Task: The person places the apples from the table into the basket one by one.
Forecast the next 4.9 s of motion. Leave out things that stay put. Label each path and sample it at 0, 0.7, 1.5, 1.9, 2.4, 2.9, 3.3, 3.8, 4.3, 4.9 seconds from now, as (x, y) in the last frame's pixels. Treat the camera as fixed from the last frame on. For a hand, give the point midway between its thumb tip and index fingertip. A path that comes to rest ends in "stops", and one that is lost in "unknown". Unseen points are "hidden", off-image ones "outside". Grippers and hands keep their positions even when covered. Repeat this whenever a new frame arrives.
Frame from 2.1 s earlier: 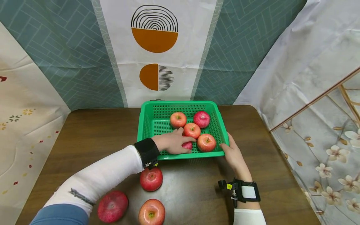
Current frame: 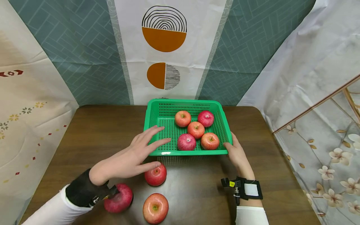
orange-red apple: (155, 208) (155, 208) (155, 208) (155, 208) (155, 209) (156, 208) (155, 209) (154, 208) (152, 203) (150, 196)
left hand: (162, 152) (152, 167) (160, 208) (162, 215) (159, 215) (160, 214) (160, 215) (160, 214) (157, 210) (157, 202)

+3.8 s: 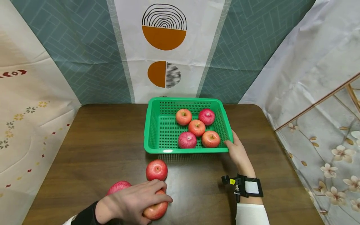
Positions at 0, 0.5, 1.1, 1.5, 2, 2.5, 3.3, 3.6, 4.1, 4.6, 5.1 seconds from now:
orange-red apple: (155, 205) (153, 201) (151, 193) (148, 172) (147, 155) (153, 139) (170, 126) (171, 126) (172, 128) (174, 131) (175, 131)
left hand: (161, 211) (158, 207) (157, 199) (155, 174) (152, 156) (158, 141) (174, 129) (174, 130) (175, 132) (175, 134) (177, 134)

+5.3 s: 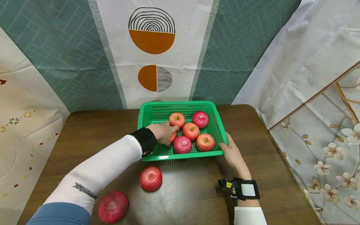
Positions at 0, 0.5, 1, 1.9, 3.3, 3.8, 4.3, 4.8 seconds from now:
left hand: (171, 139) (172, 139) (174, 137) (172, 136) (164, 132) (146, 146) (128, 180) (129, 202)

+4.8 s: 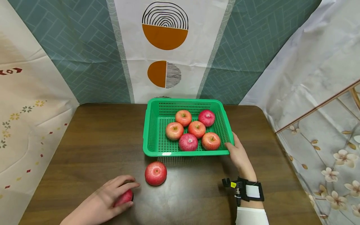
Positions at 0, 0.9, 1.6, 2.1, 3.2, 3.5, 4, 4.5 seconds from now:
dark red apple: (120, 197) (118, 197) (118, 197) (115, 195) (119, 173) (122, 167) (132, 154) (147, 137)
left hand: (135, 195) (130, 201) (129, 200) (126, 199) (128, 174) (131, 167) (140, 157) (153, 137)

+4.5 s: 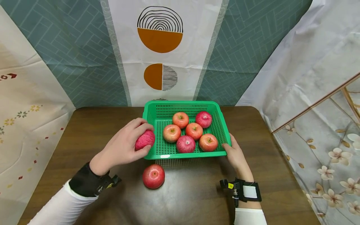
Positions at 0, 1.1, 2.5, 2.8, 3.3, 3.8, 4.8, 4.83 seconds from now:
dark red apple: (143, 139) (156, 118) (159, 118) stops
left hand: (150, 139) (158, 120) (162, 120) stops

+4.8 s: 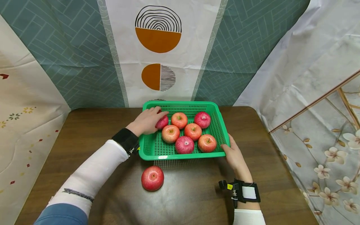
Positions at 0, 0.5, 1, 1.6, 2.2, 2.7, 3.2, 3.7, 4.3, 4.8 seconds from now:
left hand: (162, 121) (162, 120) (162, 116) (157, 124) (154, 149) (156, 175) (159, 184) stops

